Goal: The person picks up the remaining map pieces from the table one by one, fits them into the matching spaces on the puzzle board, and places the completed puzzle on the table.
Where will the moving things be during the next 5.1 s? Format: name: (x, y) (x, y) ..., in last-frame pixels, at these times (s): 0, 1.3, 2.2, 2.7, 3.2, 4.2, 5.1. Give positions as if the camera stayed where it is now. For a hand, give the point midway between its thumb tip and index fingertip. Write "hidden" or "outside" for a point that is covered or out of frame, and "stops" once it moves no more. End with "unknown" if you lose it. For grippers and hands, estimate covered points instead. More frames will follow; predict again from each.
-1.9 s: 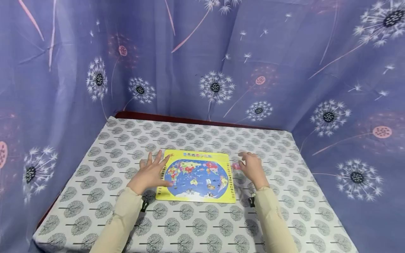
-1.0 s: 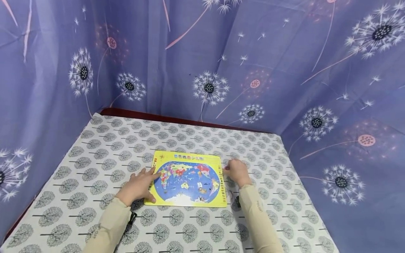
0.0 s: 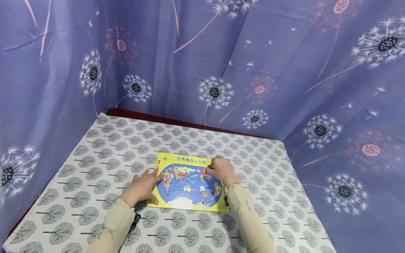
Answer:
right hand: (212, 170) (217, 168) (232, 184) (234, 187) (225, 180) (212, 179) (229, 178)

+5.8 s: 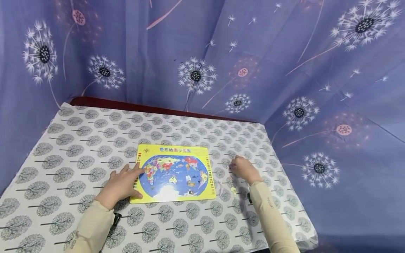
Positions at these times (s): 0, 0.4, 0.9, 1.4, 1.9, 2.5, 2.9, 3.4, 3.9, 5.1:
small pink map puzzle piece: (232, 167) (231, 169) (215, 161) (193, 162) (192, 164) (191, 164) (192, 165) (193, 168) (193, 171) (193, 163)
right hand: (232, 169) (234, 170) (218, 164) (197, 168) (195, 168) (194, 167) (197, 167) (195, 172) (195, 174) (195, 166)

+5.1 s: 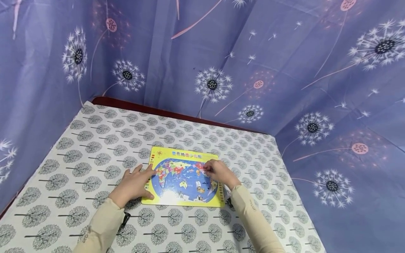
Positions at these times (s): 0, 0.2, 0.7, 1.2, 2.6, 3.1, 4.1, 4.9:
right hand: (207, 172) (207, 173) (207, 173) (205, 171) (207, 168) (206, 168) (205, 169) (218, 174)

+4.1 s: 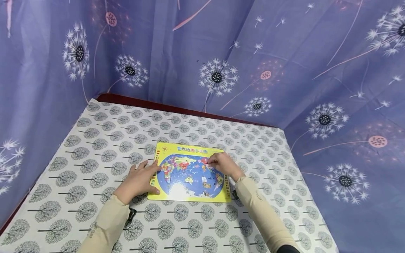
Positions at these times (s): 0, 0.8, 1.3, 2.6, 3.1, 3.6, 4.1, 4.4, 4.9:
pale lilac map puzzle piece: hidden hidden (236, 187) (219, 179) stops
right hand: (211, 165) (223, 170) (238, 190) (221, 184) (217, 185) (229, 182) (249, 180) (249, 184) (246, 183)

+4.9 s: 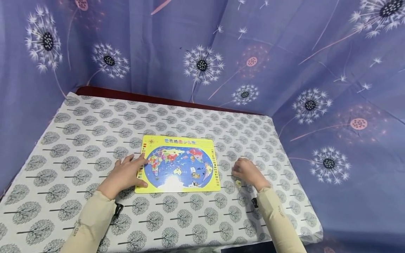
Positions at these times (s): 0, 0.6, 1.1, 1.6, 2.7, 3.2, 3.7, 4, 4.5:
tiny map puzzle piece: (234, 172) (215, 163) (206, 165) stops
yellow-green map puzzle piece: (238, 184) (238, 184) hidden hidden hidden (238, 181) (238, 181) (230, 180) (210, 170)
right hand: (234, 172) (216, 165) (207, 167) (207, 166) (228, 169) (240, 185) (239, 186) (232, 182) (212, 172)

